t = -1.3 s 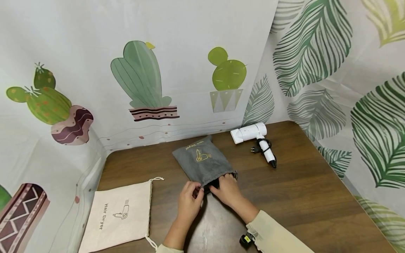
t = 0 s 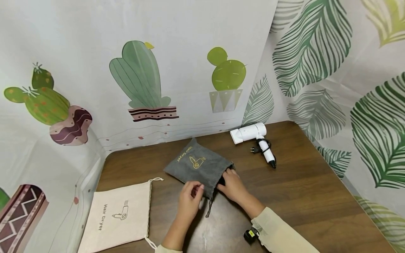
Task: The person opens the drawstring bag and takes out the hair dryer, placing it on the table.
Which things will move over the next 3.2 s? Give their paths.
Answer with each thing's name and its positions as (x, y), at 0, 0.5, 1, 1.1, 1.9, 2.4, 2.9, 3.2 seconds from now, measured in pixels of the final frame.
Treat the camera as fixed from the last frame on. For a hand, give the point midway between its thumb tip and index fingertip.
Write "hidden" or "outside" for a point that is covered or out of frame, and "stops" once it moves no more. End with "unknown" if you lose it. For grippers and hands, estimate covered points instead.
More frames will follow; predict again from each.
gray drawstring bag: (198, 166) (199, 168) (199, 170) (200, 171) (201, 172) stops
dark green hair dryer: (221, 181) (223, 180) (224, 181) (225, 181) (226, 183) (228, 182) stops
left hand: (203, 187) (178, 180) (166, 177) stops
right hand: (220, 179) (222, 179) (221, 178) (221, 177) (225, 178) (224, 175) (227, 175) (228, 174)

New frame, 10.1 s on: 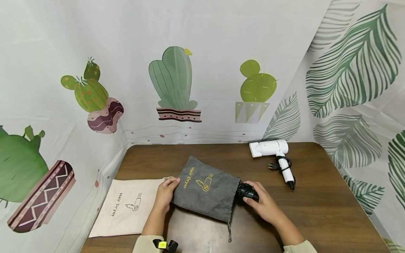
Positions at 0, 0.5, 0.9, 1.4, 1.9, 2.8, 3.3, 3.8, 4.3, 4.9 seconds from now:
gray drawstring bag: (206, 188) (204, 188) (203, 188) (201, 187) (200, 186) (198, 185) (197, 185) stops
dark green hair dryer: (244, 190) (242, 190) (241, 190) (240, 189) (239, 188) (237, 187) (235, 186) stops
left hand: (181, 180) (179, 180) (178, 179) (176, 179) (175, 179) (173, 179) (171, 179) (170, 178) stops

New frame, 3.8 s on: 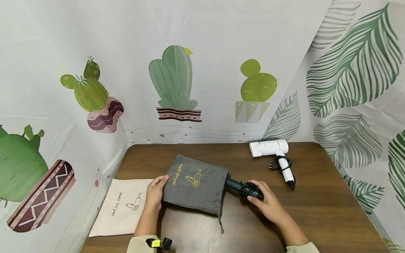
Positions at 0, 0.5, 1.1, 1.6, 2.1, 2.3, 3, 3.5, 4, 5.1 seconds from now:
gray drawstring bag: (196, 183) (194, 184) (194, 183) (194, 182) (194, 183) (195, 185) (194, 197) (195, 196) (195, 194) (193, 192)

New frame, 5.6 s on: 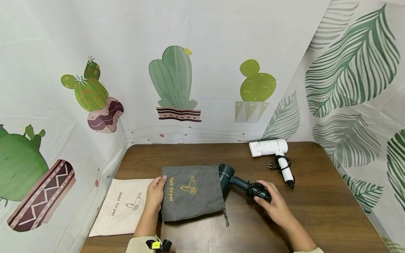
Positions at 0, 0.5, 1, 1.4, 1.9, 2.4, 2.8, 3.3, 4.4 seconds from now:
dark green hair dryer: (232, 180) (232, 179) (233, 177) (234, 176) (237, 174) (239, 172) (242, 169) (245, 165) (247, 162)
right hand: (258, 190) (258, 189) (260, 188) (262, 187) (263, 186) (265, 185) (267, 183) (268, 179) (268, 177)

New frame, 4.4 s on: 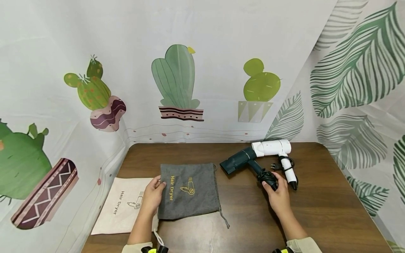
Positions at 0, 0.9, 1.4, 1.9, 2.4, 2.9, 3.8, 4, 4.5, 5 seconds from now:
gray drawstring bag: (189, 190) (190, 190) (189, 189) (190, 187) (189, 185) (188, 181) (187, 173) (187, 171) (184, 168) (180, 164)
left hand: (166, 179) (167, 183) (167, 180) (167, 176) (167, 173) (167, 170) (166, 162) (167, 159) (166, 154) (162, 148)

